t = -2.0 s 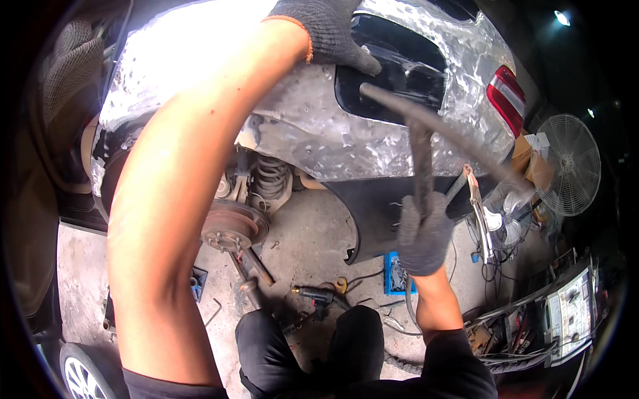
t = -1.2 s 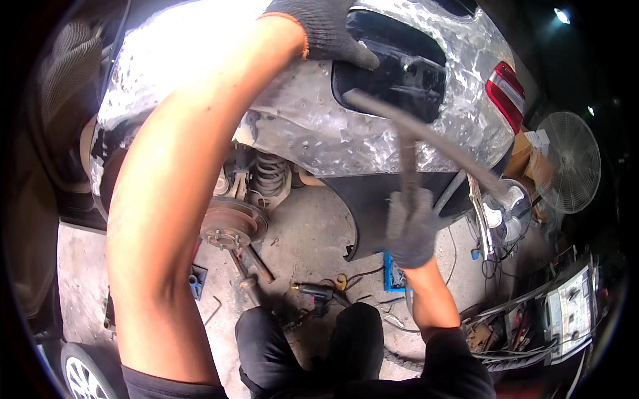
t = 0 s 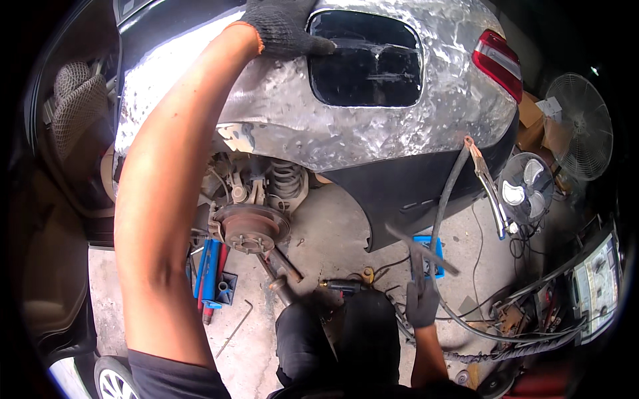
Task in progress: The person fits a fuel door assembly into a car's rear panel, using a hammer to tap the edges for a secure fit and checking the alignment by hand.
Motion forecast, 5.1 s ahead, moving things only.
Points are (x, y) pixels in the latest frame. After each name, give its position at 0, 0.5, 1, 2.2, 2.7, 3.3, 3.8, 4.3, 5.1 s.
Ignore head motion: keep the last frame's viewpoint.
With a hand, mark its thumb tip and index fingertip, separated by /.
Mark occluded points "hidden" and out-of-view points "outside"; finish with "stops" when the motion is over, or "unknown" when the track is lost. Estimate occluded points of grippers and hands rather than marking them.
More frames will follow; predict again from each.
black fuel door: (365, 60) (365, 60) (365, 60) (359, 44) (375, 65) (359, 64) (361, 61) stops
left hand: (330, 51)/outside (306, 56)/outside (302, 47)/outside (311, 51)/outside (307, 46)/outside (316, 54)/outside (314, 51)/outside (300, 51)/outside (309, 49)/outside
right hand: (409, 284)/(417, 287) (388, 350)/(385, 355) (404, 259)/(407, 255) (378, 111)/(387, 72) (416, 92)/(420, 85) (407, 98)/(423, 93) (406, 105)/(420, 96) (407, 110)/(425, 96) (399, 184)/(408, 172)

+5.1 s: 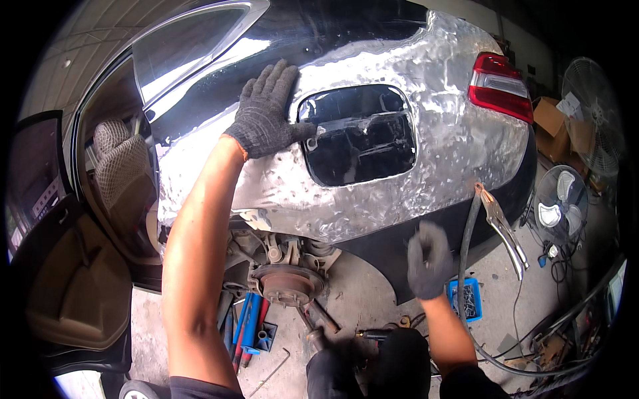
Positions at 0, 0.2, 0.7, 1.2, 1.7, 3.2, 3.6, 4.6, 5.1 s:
long-headed pick hammer: hidden hidden hidden (439, 364) (457, 160) (356, 92) (354, 90) (456, 175) (435, 378)
left hand: (311, 127)/(292, 66) (326, 113)/(297, 64) (300, 131)/(277, 63) (313, 131)/(276, 65) (322, 130)/(271, 68) (321, 135)/(270, 71) unknown
right hand: (416, 242)/(424, 229) (438, 343)/(440, 344) (436, 370)/(438, 372) (442, 369)/(444, 372) (429, 237)/(430, 224) (389, 149)/(401, 145) (386, 156)/(399, 145) (436, 241)/(439, 225) (430, 389)/(432, 390)

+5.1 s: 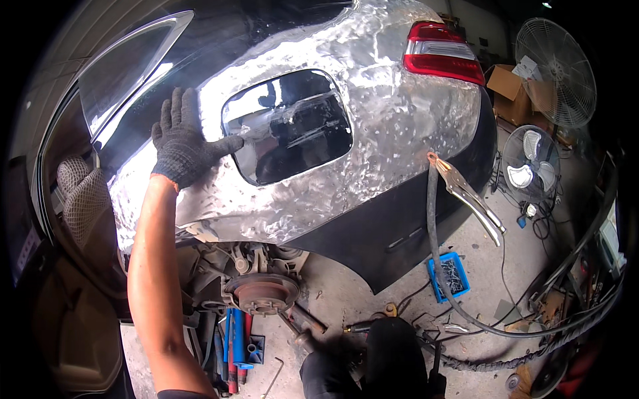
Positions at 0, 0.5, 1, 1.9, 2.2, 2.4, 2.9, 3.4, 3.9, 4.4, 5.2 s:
long-headed pick hammer: (436, 359) hidden hidden hidden hidden hidden hidden hidden hidden hidden outside
black fuel door: (288, 127) (288, 127) (288, 127) (247, 126) (240, 133) (235, 118) (228, 132) (239, 126) stops
heavy round-faced club hammer: hidden hidden hidden hidden hidden hidden hidden hidden outside outside (51, 71)
right hand: (434, 370)/(437, 371) (424, 380)/(425, 383) (429, 316)/(430, 317) (253, 191)/(261, 138) (236, 205)/(251, 129) (239, 217)/(256, 129) (288, 199)/(291, 170) (294, 203)/(293, 176) (309, 218)/(301, 189) (416, 338)/(416, 337) unknown

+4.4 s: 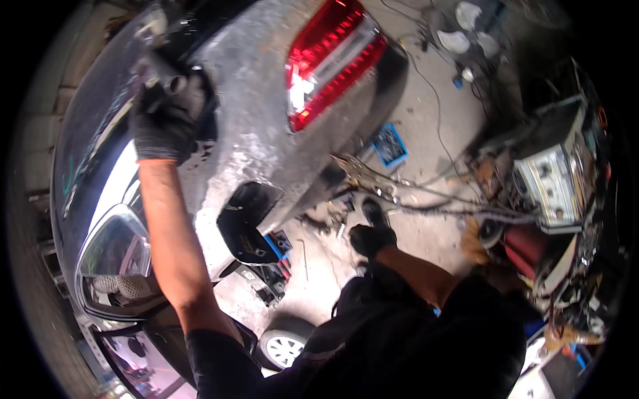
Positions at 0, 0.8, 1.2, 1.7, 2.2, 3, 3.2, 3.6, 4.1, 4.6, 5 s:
long-headed pick hammer: hidden (433, 296) (388, 229) (389, 229) (357, 245) (354, 246) (355, 254) (369, 249) (328, 246) (332, 194) (339, 209)
heavy round-faced club hammer: (162, 78) (228, 337) (312, 322) (313, 317) (277, 307) (304, 307) (300, 304) (304, 308) (306, 307) (310, 308) (298, 304)
left hand: (150, 80)/(178, 66) (168, 345)/(182, 350) (295, 311)/(299, 318) (298, 310)/(301, 310) (268, 298)/(253, 293) (282, 281)/(282, 282) (279, 278)/(279, 279) (289, 281)/(277, 278) (291, 279)/(280, 278) (296, 281)/(284, 279) (294, 280)/(272, 274)
right hand: (353, 241)/(354, 239) (421, 313)/(420, 315) (399, 250)/(406, 244) (393, 243)/(395, 242) (367, 260)/(369, 274) (362, 267)/(369, 275) (373, 275)/(382, 282) (384, 272)/(392, 273) (343, 256)/(351, 268) (340, 224)/(340, 237) (351, 240)/(340, 245)

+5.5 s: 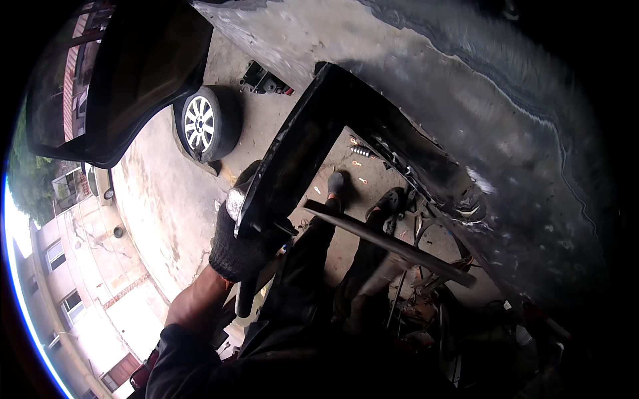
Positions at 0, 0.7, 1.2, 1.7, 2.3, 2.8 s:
long-headed pick hammer: (384, 271) (358, 249) (372, 275) (354, 242) (379, 298) (364, 319)
heavy round-faced club hammer: (246, 269) (248, 280) (250, 280) (259, 197) (318, 199) (318, 199)
left hand: (276, 233)/(273, 188) (275, 228)/(275, 207) (268, 222)/(278, 207) (296, 214)/(287, 166) (325, 227)/(307, 155) (324, 232)/(313, 160)
right hand: (348, 309)/(332, 294) (341, 280)/(335, 288) (335, 276)/(326, 285) (331, 272)/(322, 276) (366, 317)/(337, 325) (352, 340)/(317, 341)

